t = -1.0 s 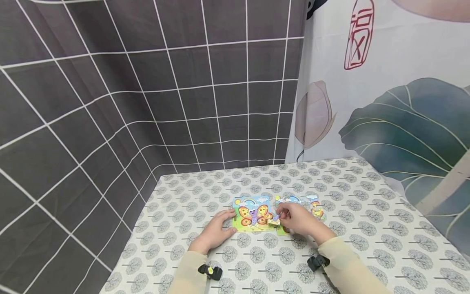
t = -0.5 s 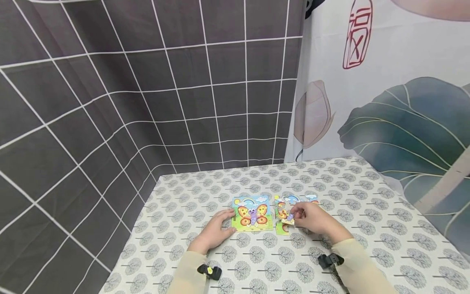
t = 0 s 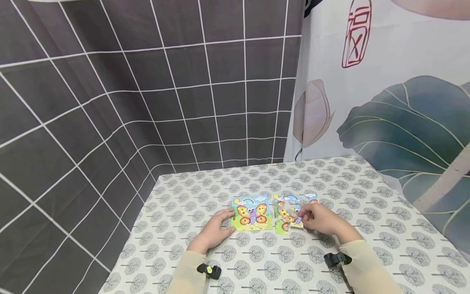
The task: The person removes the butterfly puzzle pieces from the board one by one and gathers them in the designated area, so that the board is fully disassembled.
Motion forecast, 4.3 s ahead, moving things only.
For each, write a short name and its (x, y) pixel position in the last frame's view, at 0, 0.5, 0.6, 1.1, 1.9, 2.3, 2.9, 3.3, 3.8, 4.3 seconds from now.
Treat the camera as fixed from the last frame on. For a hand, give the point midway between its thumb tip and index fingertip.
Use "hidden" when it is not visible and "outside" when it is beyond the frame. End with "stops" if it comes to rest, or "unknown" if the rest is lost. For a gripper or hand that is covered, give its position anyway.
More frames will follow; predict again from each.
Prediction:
right hand: (305, 223) (308, 226) (309, 226) (310, 227) (309, 227) (297, 222) (275, 219) (268, 220) stops

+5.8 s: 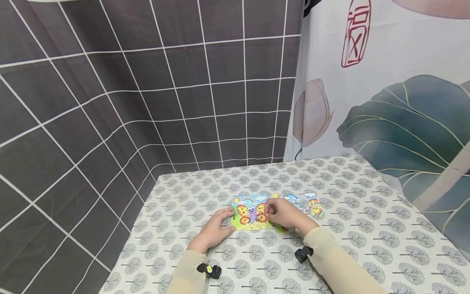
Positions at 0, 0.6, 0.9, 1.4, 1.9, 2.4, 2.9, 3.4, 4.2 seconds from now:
corner puzzle piece with orange wing: (264, 219) (267, 219) (272, 219) (284, 217) (296, 216) (305, 217) (314, 217) (320, 221) (320, 223)
right hand: (271, 217) (275, 215) (280, 215) (291, 214) (303, 215) (312, 214) (321, 214) (327, 219) (328, 219)

